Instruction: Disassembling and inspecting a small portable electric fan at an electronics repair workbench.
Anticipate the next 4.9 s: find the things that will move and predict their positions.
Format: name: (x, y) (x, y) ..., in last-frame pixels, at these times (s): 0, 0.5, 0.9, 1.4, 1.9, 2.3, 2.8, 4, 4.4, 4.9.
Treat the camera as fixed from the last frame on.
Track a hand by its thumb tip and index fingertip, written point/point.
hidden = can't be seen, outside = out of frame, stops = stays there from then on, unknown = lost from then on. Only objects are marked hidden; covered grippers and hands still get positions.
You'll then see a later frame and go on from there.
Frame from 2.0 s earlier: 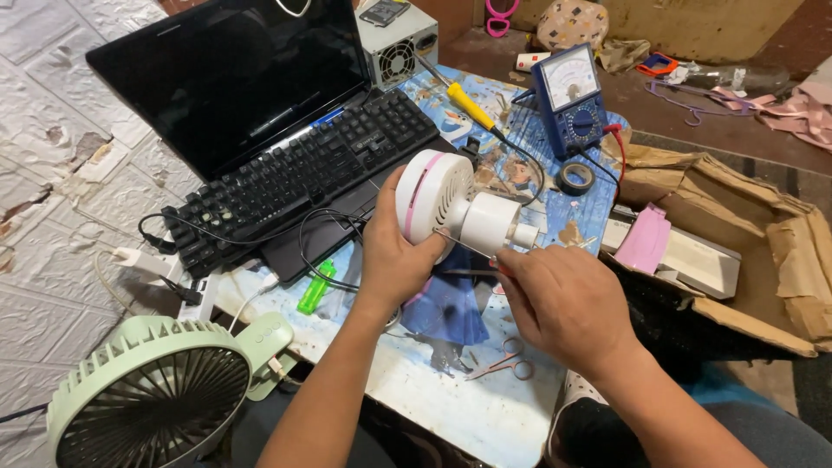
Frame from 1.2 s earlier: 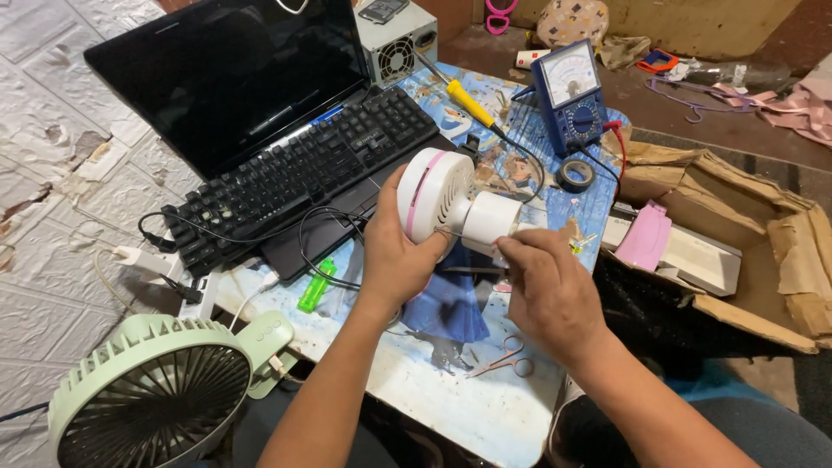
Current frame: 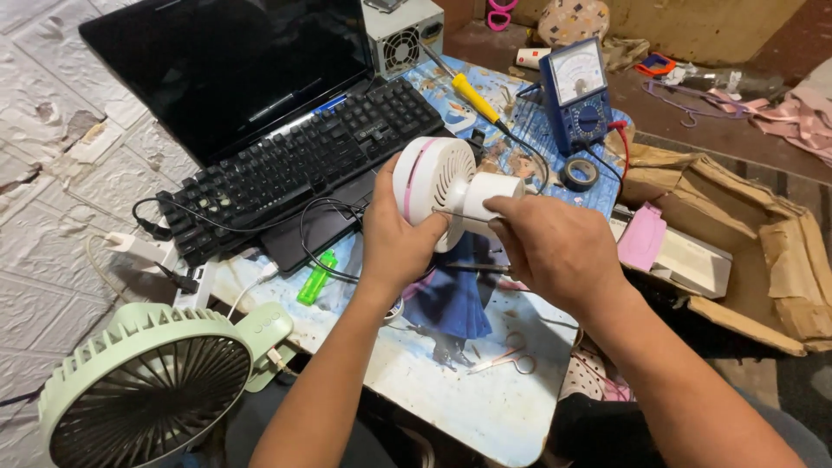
small white fan with pink stripe: (450, 194) (461, 186) (463, 194) (464, 197) (461, 199) (460, 201) (456, 217) (459, 207) stops
red-handled screwdriver: (487, 222) (507, 198) (509, 196) (512, 200) (504, 207) (507, 207) (504, 241) (499, 236) stops
left hand: (444, 214)/(402, 154) (450, 198)/(410, 140) (450, 206)/(421, 146) (454, 210)/(424, 153) (449, 211)/(419, 155) (444, 211)/(420, 152) (434, 228)/(417, 156) (443, 219)/(467, 211) (457, 213)/(465, 214) (456, 217)/(463, 218)
right hand: (496, 217)/(488, 203) (506, 207)/(510, 189) (531, 197)/(504, 172) (528, 204)/(524, 202) (523, 211)/(510, 209) (519, 219)/(521, 202) (504, 255)/(518, 235) (511, 254)/(521, 233) (489, 264)/(511, 239) (501, 258)/(523, 231)

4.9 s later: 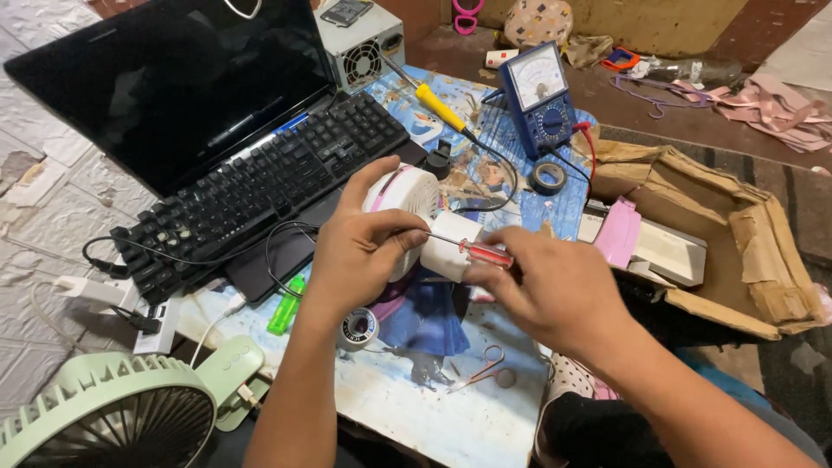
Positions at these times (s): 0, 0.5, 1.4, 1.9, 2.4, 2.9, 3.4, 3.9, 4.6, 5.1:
small white fan with pink stripe: (420, 224) (418, 224) (427, 229) (426, 228) (423, 232) (426, 229) (424, 228) (419, 227) (420, 240) (435, 267)
red-handled screwdriver: (467, 247) (465, 247) (463, 248) (470, 250) (466, 251) (476, 246) (471, 252) (463, 241) (513, 214) (480, 227)
left hand: (420, 235)/(426, 236) (421, 232)/(427, 233) (426, 236)/(433, 237) (424, 235)/(432, 236) (427, 235)/(431, 236) (416, 242)/(379, 161) (412, 236)/(382, 163) (409, 231)/(397, 167) (404, 239)/(387, 177) (414, 258)/(419, 198)
right hand: (468, 273)/(491, 242) (486, 261)/(476, 244) (475, 285)/(465, 240) (497, 273)/(473, 244) (491, 264)/(472, 243) (480, 260)/(484, 237) (484, 261)/(487, 228) (467, 255)/(467, 228) (509, 215)/(512, 208) (496, 249)/(483, 228)

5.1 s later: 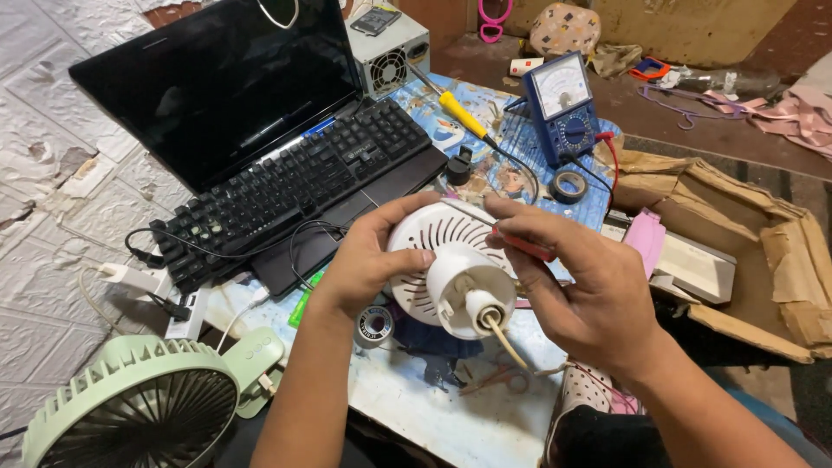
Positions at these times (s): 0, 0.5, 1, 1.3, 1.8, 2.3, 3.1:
small white fan with pink stripe: (452, 269) (461, 295) (459, 297) (459, 301) (460, 300) (462, 302) (451, 281)
red-handled screwdriver: (498, 230) (481, 252) (456, 258) (458, 264) (451, 261) (434, 258) (490, 251)
left hand: (433, 259)/(439, 201) (447, 280)/(461, 224) (449, 280)/(462, 224) (447, 275)/(462, 225) (449, 275)/(464, 225) (453, 283)/(465, 225) (407, 228)/(428, 214)
right hand: (513, 253)/(501, 231) (499, 264)/(487, 245) (486, 279)/(461, 259) (481, 288)/(435, 281) (483, 290)/(435, 271) (484, 293)/(437, 288) (504, 273)/(503, 248)

